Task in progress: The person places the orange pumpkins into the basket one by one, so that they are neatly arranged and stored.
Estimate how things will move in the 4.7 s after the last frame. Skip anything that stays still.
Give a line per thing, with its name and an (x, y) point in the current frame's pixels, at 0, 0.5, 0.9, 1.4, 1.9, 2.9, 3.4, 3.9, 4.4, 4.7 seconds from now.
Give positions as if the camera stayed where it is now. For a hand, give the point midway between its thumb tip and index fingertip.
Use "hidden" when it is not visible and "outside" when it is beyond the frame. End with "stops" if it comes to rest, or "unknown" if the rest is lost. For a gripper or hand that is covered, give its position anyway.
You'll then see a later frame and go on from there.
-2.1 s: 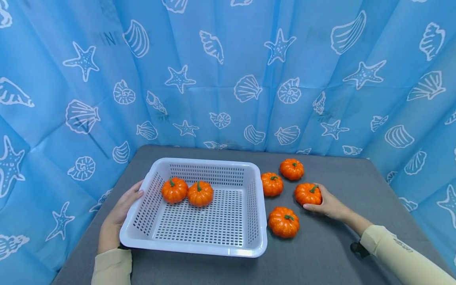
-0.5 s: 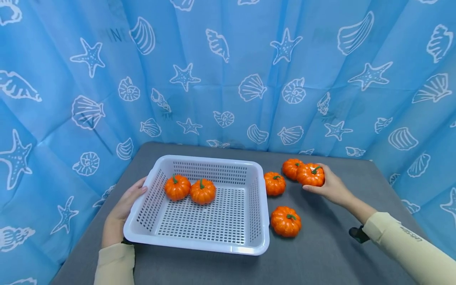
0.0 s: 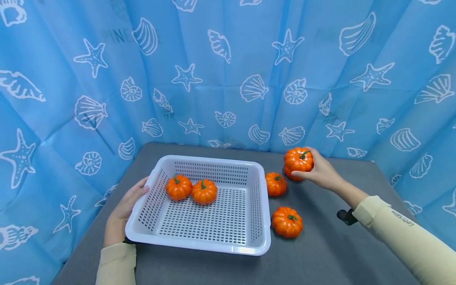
small orange pumpkin: (299, 161) (277, 155) (262, 159) (246, 167) (236, 179) (232, 193) stops
right hand: (302, 159) (280, 155) (264, 159) (249, 167) (239, 179) (235, 192) (233, 192) (232, 192) (234, 194) (237, 195)

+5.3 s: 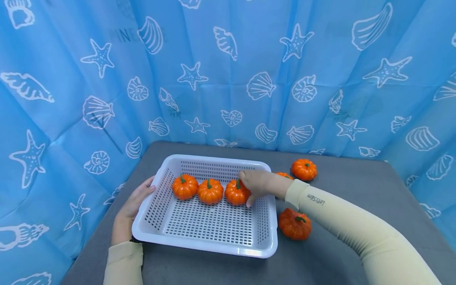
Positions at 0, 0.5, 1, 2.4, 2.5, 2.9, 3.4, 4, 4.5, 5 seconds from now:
small orange pumpkin: (304, 170) (304, 170) (304, 170) (304, 170) (303, 170) (304, 169) (304, 167) (297, 151) (276, 146) (251, 142)
right hand: (248, 193) (249, 180) (284, 153) (310, 169) (310, 169) (309, 168) (308, 166) (298, 150) (276, 145) (252, 142)

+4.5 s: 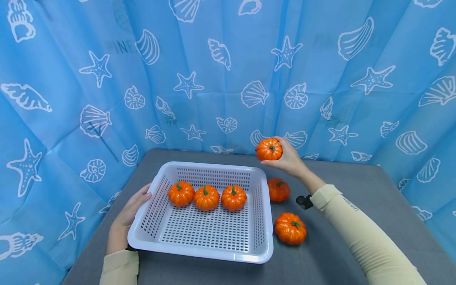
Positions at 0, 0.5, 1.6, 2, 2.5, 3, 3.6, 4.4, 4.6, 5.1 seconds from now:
small orange pumpkin: (269, 150) (245, 147) (188, 173) (175, 187) (167, 212) (167, 225) (168, 227) stops
right hand: (270, 150) (246, 148) (190, 173) (176, 188) (169, 211) (170, 224) (171, 226) (174, 224) (173, 222) (176, 193)

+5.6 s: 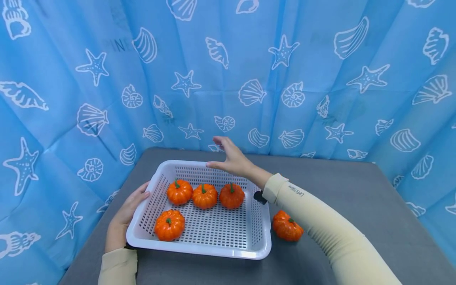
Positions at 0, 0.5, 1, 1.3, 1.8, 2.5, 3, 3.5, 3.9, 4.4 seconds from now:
small orange pumpkin: (276, 187) (276, 187) (276, 187) (276, 187) (275, 187) (274, 185) (275, 185) (276, 180) (279, 172) (274, 161)
right hand: (214, 151) (251, 140) (271, 161) (279, 172) (280, 183) (276, 184) (275, 184) (277, 179) (279, 171) (274, 160)

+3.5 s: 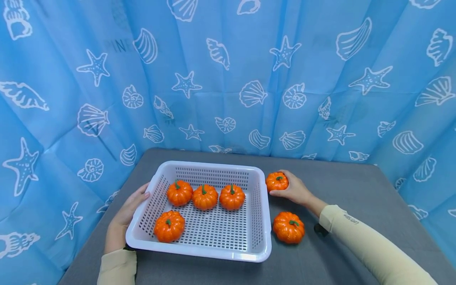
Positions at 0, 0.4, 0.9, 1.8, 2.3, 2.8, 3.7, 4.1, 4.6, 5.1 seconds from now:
small orange pumpkin: (277, 182) (280, 174) (275, 162) (248, 149) (225, 149) (206, 164) (193, 205) (195, 217) (196, 226) (196, 228)
right hand: (278, 181) (280, 172) (275, 161) (247, 149) (225, 149) (207, 164) (194, 207) (197, 217) (197, 226) (197, 227)

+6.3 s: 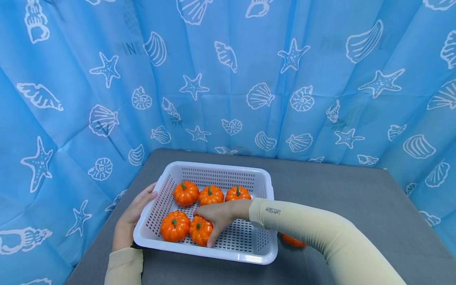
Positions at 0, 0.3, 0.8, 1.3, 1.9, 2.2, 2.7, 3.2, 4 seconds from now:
right hand: (202, 231) (204, 233) (205, 232) (204, 228) (201, 214) (205, 203) (218, 187) (246, 179) (278, 187)

